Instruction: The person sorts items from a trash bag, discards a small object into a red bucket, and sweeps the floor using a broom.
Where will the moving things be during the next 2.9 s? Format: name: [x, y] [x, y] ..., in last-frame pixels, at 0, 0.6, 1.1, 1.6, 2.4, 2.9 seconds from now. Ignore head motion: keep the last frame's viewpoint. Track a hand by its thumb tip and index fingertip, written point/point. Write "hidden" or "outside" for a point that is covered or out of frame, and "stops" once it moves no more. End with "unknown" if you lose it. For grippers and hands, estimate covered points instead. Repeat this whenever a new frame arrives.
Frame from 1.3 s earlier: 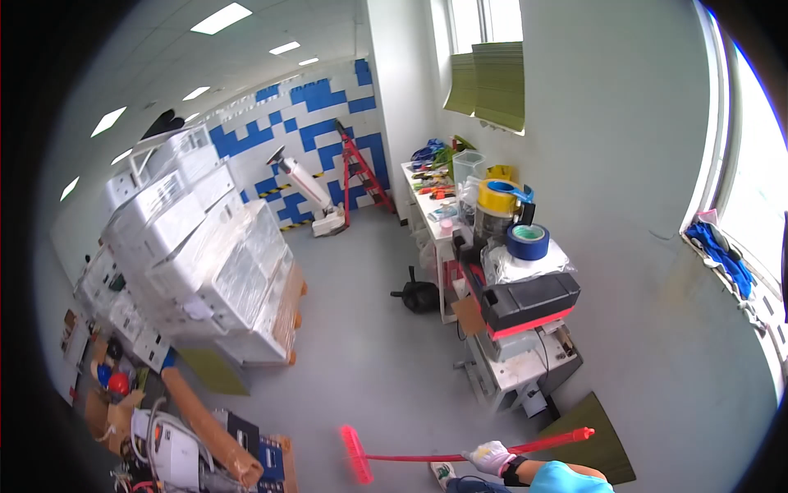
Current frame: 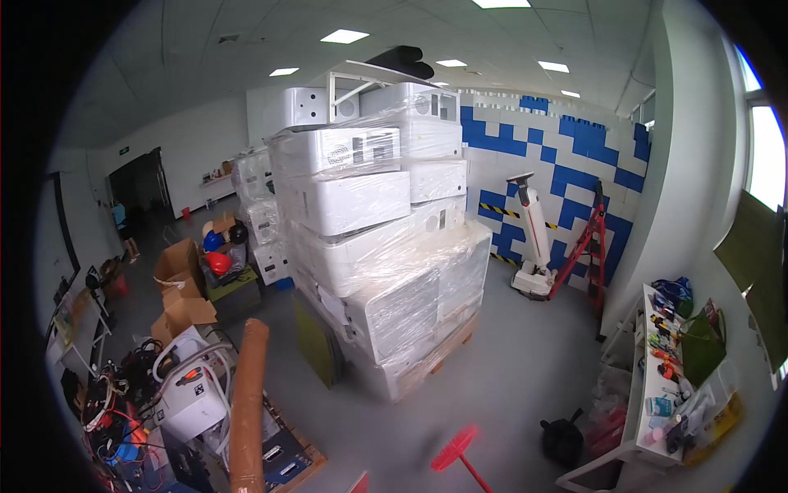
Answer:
red broom: [475, 476] [397, 438] hidden hidden [335, 453] [363, 442]
red flat panel: [359, 484] [285, 425] [102, 365] [104, 411] [113, 409] [107, 407]
left hand: outside [283, 458]/[279, 458] [87, 388]/[86, 383] [97, 437]/[98, 437] [103, 430]/[107, 432] outside
right hand: outside [521, 423]/[520, 420] [470, 417]/[467, 414] unknown

